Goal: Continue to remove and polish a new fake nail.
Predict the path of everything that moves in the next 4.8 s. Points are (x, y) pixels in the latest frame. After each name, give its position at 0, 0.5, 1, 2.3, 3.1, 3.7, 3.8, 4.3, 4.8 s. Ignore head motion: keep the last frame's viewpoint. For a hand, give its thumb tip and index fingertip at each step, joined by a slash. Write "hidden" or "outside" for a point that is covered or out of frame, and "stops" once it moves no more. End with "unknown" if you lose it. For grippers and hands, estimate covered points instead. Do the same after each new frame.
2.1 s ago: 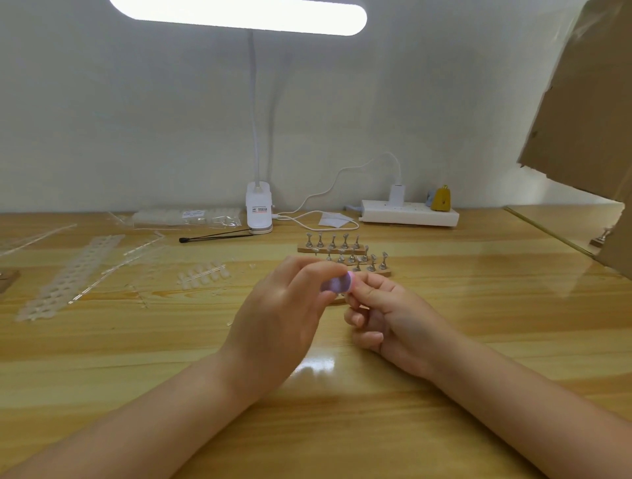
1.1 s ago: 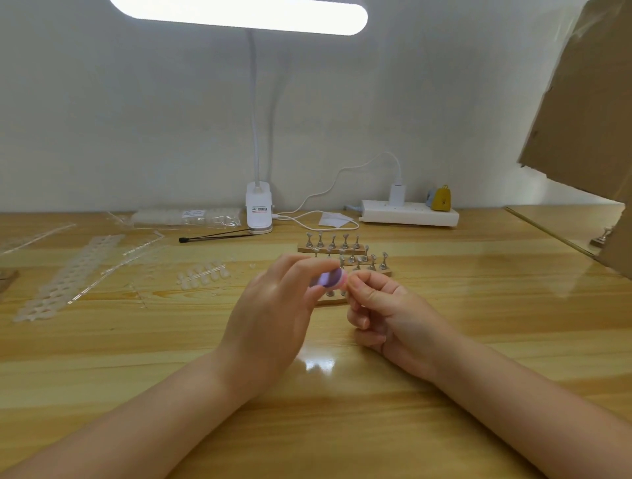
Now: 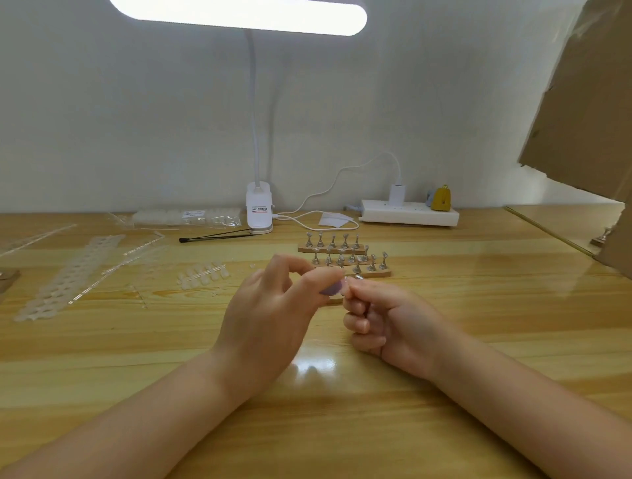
purple and pink nail buffer: (331, 287) (354, 301) (330, 287) (327, 287) (343, 295) (316, 279) (348, 302) (316, 282) (360, 318)
clear fake nail: (345, 283) (345, 283) (345, 283) (345, 282) (344, 285) (344, 287) (343, 289) (339, 297) hidden
left hand: (331, 289)/(339, 268) (340, 302)/(359, 281) (318, 286)/(336, 264) (318, 287)/(337, 265) (329, 285)/(351, 273) (313, 277)/(338, 268) (333, 290)/(368, 286) (309, 278)/(339, 271) (349, 298)/(377, 304)
right hand: (345, 289)/(346, 299) (342, 300)/(335, 299) (349, 288)/(348, 297) (347, 283)/(344, 291) (343, 291)/(331, 296) (345, 287)/(336, 298) (342, 297)/(324, 296) (339, 298)/(345, 309) (335, 307)/(340, 315)

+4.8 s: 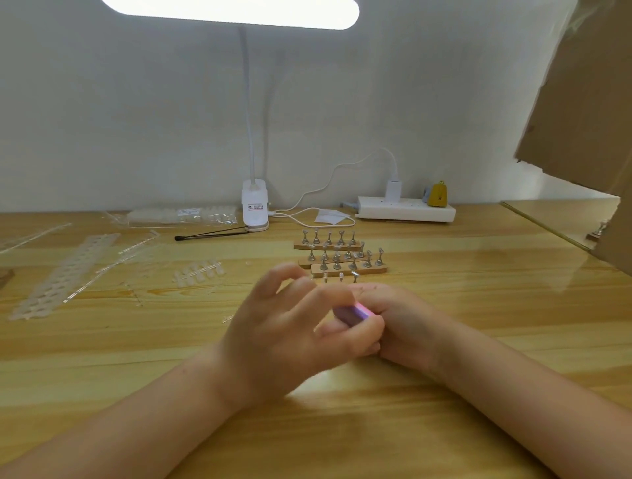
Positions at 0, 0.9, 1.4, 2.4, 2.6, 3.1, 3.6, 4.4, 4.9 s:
purple and pink nail buffer: (354, 314) (334, 296) (329, 288) (328, 290) (325, 289) (318, 282) (335, 295) (307, 275) (340, 298)
left hand: (343, 293)/(371, 300) (323, 281)/(359, 281) (316, 280)/(354, 278) (315, 277)/(352, 277) (313, 277)/(348, 276) (305, 276)/(341, 264) (321, 289)/(360, 282) (301, 274)/(334, 263) (326, 285)/(360, 279)
right hand: (330, 303)/(334, 310) (331, 300)/(342, 313) (332, 298)/(343, 307) (338, 278)/(334, 291) (335, 279)/(339, 296) (334, 281)/(337, 301) (328, 280)/(322, 300) (334, 278)/(340, 300) (326, 292)/(319, 301)

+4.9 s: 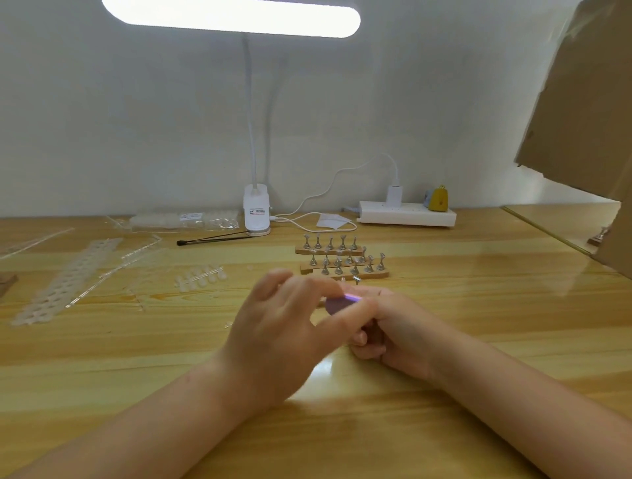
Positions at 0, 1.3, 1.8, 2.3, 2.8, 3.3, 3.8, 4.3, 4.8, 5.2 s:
purple and pink nail buffer: (343, 303) (314, 322) stops
clear fake nail: hidden (333, 311) (321, 300) (327, 309) (321, 296) (328, 296) (330, 297) (330, 298) (331, 305) (362, 274)
small metal nail stand: (357, 281) (357, 281) (357, 281) (354, 289) (336, 294) (332, 301) (333, 302) (333, 303) (335, 309) (362, 281)
left hand: (329, 290)/(363, 285) (341, 315)/(339, 307) (326, 304)/(328, 304) (333, 318)/(333, 311) (329, 301)/(332, 286) (330, 303)/(334, 285) (330, 304)/(336, 288) (333, 306)/(336, 287) (342, 311)/(339, 297) (324, 288)/(326, 272)
right hand: (329, 297)/(321, 306) (339, 274)/(334, 312) (361, 287)/(357, 283) (353, 285)/(354, 284) (341, 303)/(336, 299) (334, 307)/(329, 302) (332, 308)/(327, 304) (335, 307)/(331, 302) (336, 313)/(332, 308) (354, 284)/(357, 284)

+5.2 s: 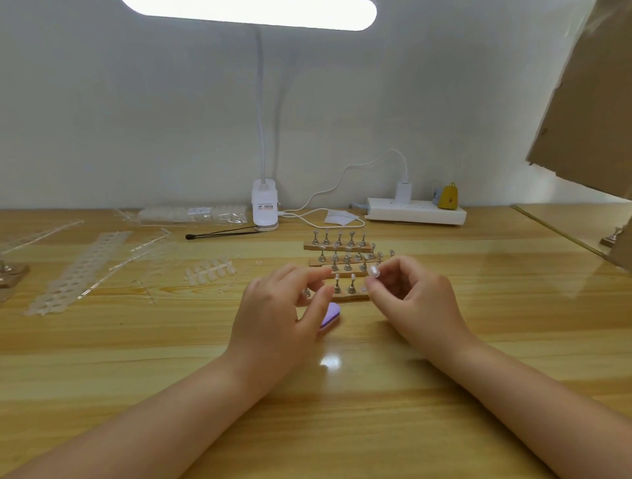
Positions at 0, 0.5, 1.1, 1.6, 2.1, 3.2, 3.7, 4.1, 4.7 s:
short clear plastic strip of fake nails: hidden hidden (272, 306) (267, 295) (261, 298) (291, 273) (229, 318) stops
left hand: (335, 284)/(337, 268) (322, 287)/(335, 273) (278, 318)/(259, 310) (269, 302)/(264, 289) (274, 289)/(272, 274) (279, 270)/(286, 268) (340, 297)/(325, 268) (310, 285)/(298, 275) (317, 308)/(328, 283)
right hand: (365, 280)/(367, 280) (359, 283)/(362, 282) (370, 288)/(378, 295) (357, 298)/(363, 305) (355, 299)/(359, 306) (339, 294)/(342, 301) (345, 290)/(347, 297) (346, 289)/(349, 297) (347, 292)/(345, 295)

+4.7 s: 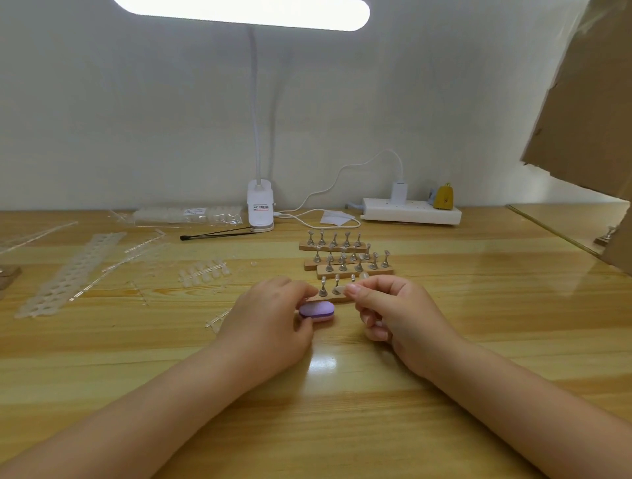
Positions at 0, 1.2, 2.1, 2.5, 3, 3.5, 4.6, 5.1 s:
purple and pink nail buffer: (317, 311) (367, 313) (332, 282) (358, 300) (329, 290) (367, 316) (324, 284) (358, 311)
left hand: (311, 309)/(322, 284) (350, 307)/(364, 289) (334, 283)/(334, 262) (351, 295)/(355, 275) (330, 286)/(337, 269) (351, 307)/(364, 291) (321, 282)/(327, 266) (344, 303)/(351, 290)
right hand: (342, 292)/(339, 295) (341, 309)/(340, 306) (346, 290)/(351, 297) (342, 294)/(344, 298) (350, 291)/(351, 300) (344, 310)/(337, 308) (345, 291)/(347, 300) (344, 299)/(344, 304)

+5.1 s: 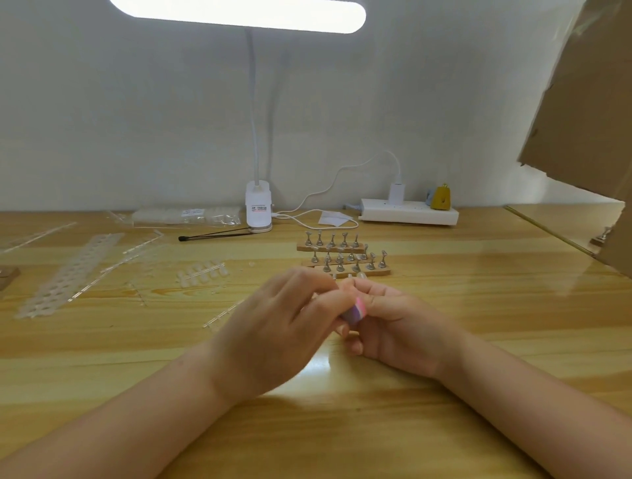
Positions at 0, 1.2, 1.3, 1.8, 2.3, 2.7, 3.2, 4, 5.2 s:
purple and pink nail buffer: (354, 311) (336, 297) (355, 314) (315, 286) (314, 286) (317, 286) (334, 295) (338, 287) (324, 284)
clear fake nail: hidden (344, 287) (345, 286) (351, 279) (328, 288) (333, 288) (344, 284) hidden (342, 283)
left hand: (340, 303)/(346, 290) (324, 293)/(334, 279) (332, 304)/(349, 289) (314, 289)/(315, 275) (316, 288)/(315, 274) (320, 288)/(320, 268) (329, 297)/(337, 277) (329, 289)/(337, 265) (318, 283)/(326, 268)
right hand: (339, 298)/(340, 304) (337, 299)/(336, 301) (337, 307)/(333, 303) (350, 280)/(358, 292) (332, 300)/(325, 296) (336, 296)/(327, 298) (341, 293)/(334, 297) (341, 287)/(334, 290) (342, 293)/(343, 302)

